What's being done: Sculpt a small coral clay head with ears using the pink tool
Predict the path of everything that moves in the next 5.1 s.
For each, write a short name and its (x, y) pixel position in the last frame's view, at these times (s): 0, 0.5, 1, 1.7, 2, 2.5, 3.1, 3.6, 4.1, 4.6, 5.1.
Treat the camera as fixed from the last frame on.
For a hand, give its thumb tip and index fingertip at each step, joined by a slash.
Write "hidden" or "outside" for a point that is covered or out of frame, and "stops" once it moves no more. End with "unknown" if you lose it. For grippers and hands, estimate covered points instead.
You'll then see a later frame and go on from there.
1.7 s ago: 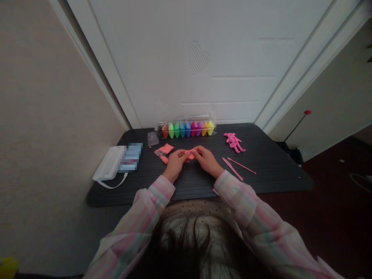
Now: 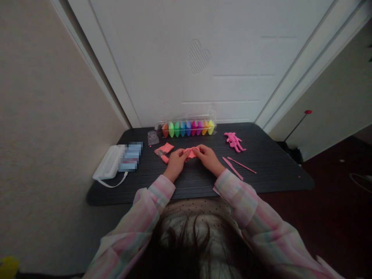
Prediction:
left hand: (190, 151)/(189, 157) (190, 150)/(193, 152) (192, 153)/(191, 151) (184, 147)/(185, 148) (190, 152)/(186, 151) (189, 153)/(188, 150) (191, 152)/(191, 150) (190, 152)/(189, 150) stops
right hand: (193, 149)/(194, 154) (191, 153)/(191, 152) (190, 155)/(193, 160) (194, 149)/(193, 151) (194, 148)/(188, 145) (194, 148)/(193, 145) (192, 152)/(190, 151) (192, 151)/(189, 150) (193, 152)/(193, 150) (194, 151)/(195, 148) (196, 149)/(196, 147)

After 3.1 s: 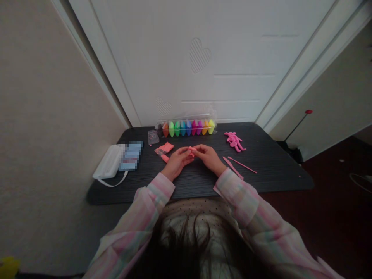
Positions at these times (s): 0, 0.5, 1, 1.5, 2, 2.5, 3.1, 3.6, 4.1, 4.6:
left hand: (191, 152)/(192, 150) (191, 152)/(190, 150) (191, 151)/(191, 150) (191, 151)/(188, 151) (189, 151)/(188, 149) (192, 151)/(194, 150) (192, 152)/(191, 151) (190, 151)/(190, 150) (191, 154)/(192, 150) (195, 158)/(198, 154)
right hand: (192, 152)/(190, 151) (193, 151)/(189, 149) (193, 152)/(193, 149) (195, 151)/(195, 148) (197, 148)/(197, 146) (193, 152)/(193, 148) stops

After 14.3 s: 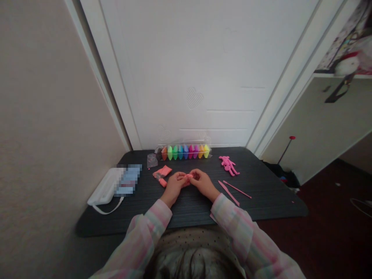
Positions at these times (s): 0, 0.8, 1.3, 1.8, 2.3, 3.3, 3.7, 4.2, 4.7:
right hand: (189, 179)/(189, 177) (194, 173)/(193, 171) (189, 176)/(189, 170) (193, 173)/(192, 173) (189, 177)/(188, 173) (196, 171)/(196, 170) (192, 175)/(191, 174) (190, 177)/(188, 176) (192, 178)/(187, 174)

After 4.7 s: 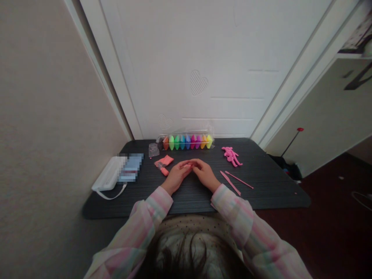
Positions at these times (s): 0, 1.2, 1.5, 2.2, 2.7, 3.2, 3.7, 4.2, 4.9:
left hand: (191, 167)/(191, 162) (187, 172)/(190, 163) (192, 170)/(195, 163) (192, 166)/(190, 169) (190, 165)/(188, 164) (190, 164)/(190, 162) (189, 163)/(191, 163) (190, 163)/(195, 167) (191, 165)/(191, 169)
right hand: (193, 168)/(188, 164) (188, 171)/(185, 168) (190, 167)/(189, 165) (192, 163)/(191, 163) (188, 171)/(186, 164) (188, 171)/(185, 173) (189, 166)/(193, 167) (189, 167)/(188, 160) (185, 170)/(184, 166)

